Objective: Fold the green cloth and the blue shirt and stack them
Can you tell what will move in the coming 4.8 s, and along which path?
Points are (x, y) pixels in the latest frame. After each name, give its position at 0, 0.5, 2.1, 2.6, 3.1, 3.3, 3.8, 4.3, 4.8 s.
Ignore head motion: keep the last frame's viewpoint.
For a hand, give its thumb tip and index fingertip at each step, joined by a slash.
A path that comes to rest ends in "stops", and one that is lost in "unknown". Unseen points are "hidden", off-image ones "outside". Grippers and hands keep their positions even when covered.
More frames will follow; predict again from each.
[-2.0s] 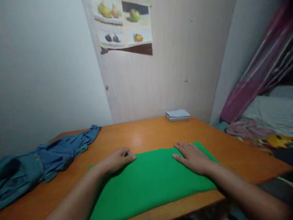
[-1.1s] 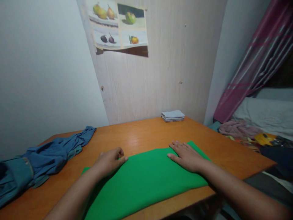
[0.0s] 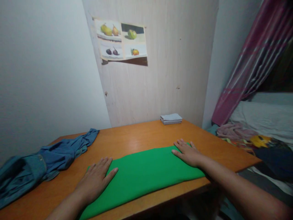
green cloth: (144, 172) (144, 172) (146, 171) (145, 160) (148, 166) (148, 168) (146, 170) (153, 167) (163, 164)
left hand: (116, 171)/(112, 159) (92, 190)/(96, 176) (88, 195)/(94, 188) (85, 149)/(87, 149) (100, 158)/(99, 166) (100, 170)/(100, 173) (94, 177)/(95, 177) (97, 174)/(102, 162) (128, 165)/(128, 151)
right hand: (173, 152)/(174, 143) (187, 150)/(187, 143) (198, 151)/(195, 151) (190, 127)/(187, 128) (183, 140)/(183, 142) (183, 142)/(184, 137) (151, 158)/(149, 151) (111, 188)/(114, 169) (136, 147)/(134, 149)

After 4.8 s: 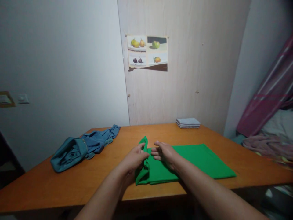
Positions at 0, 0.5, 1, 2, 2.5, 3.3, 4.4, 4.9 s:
green cloth: (181, 161) (185, 161) (185, 161) (177, 162) (174, 163) (168, 163) (164, 163) (163, 164)
left hand: (150, 156)/(149, 145) (148, 147)/(148, 145) (153, 155)/(155, 149) (167, 166)/(155, 150) unknown
right hand: (155, 143)/(153, 144) (157, 147)/(156, 150) (151, 162)/(151, 151) (209, 151)/(217, 155) unknown

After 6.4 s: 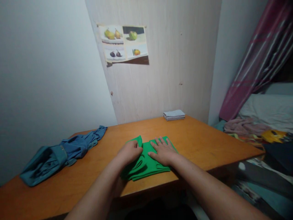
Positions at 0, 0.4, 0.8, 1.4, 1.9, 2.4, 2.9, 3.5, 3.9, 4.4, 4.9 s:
green cloth: (146, 159) (146, 159) (147, 159) (150, 160) (148, 161) (149, 161) (153, 158) (151, 156) (143, 158) (128, 155) (131, 153)
left hand: (139, 150)/(138, 153) (139, 150)/(138, 153) (141, 150)/(141, 150) (148, 157)/(145, 146) (149, 159)/(145, 147) (149, 159)/(145, 147) (149, 158)/(145, 147) (145, 172)/(146, 161) (146, 183)/(145, 166) (135, 206)/(140, 188) (126, 187)/(129, 177)

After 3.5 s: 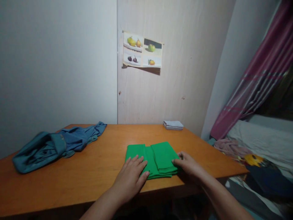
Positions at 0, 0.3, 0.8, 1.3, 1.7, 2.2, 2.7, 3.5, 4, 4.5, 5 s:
green cloth: (152, 160) (148, 160) (134, 155) (136, 154) (144, 154) (146, 153) (146, 154) (146, 156) stops
left hand: (148, 174)/(148, 164) (149, 185)/(147, 168) (136, 207)/(144, 188) (128, 186)/(132, 177) (153, 197)/(154, 184) (127, 151)/(126, 154) unknown
right hand: (173, 160)/(176, 159) (164, 151)/(162, 144) (123, 175)/(123, 172) (139, 171)/(132, 158) (153, 172)/(145, 161) (151, 166)/(150, 155) (157, 164)/(151, 153) (148, 163)/(146, 151) (148, 161)/(147, 148) (148, 154)/(144, 143) (154, 167)/(142, 154)

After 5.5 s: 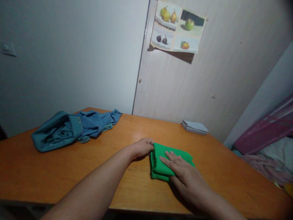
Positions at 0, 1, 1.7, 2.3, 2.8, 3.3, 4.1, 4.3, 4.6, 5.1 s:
green cloth: (168, 162) (168, 162) (178, 164) (172, 164) (170, 163) (177, 163) (173, 158) (180, 150) (190, 186) outside
right hand: (174, 176)/(161, 159) (168, 183)/(160, 163) (196, 147)/(184, 142) (177, 153)/(173, 145) (177, 156)/(173, 147) (202, 161)/(199, 154) (205, 162)/(201, 161) (222, 161)/(209, 157) (227, 181)/(201, 164) outside/(202, 212)

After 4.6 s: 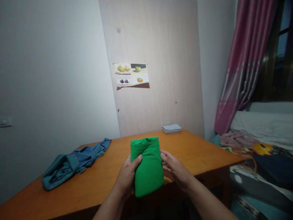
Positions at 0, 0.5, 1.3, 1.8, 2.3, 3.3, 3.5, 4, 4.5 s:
green cloth: (147, 166) (154, 196) (160, 217) (160, 219) outside (162, 205) (166, 199) (174, 199) (177, 192)
left hand: (142, 156)/(145, 151) (148, 180)/(148, 168) (158, 213)/(158, 187) (160, 213)/(161, 188) (159, 211)/(160, 189) (154, 217)/(154, 195) (143, 209)/(149, 186) (150, 190)/(154, 179) (164, 191)/(169, 178)
right hand: (163, 155)/(158, 153) (159, 187)/(152, 176) (168, 196)/(154, 175) (166, 194)/(151, 179) (167, 205)/(154, 178) (169, 177)/(167, 179) (177, 168)/(170, 168) (180, 164)/(172, 167) (182, 161)/(168, 171)

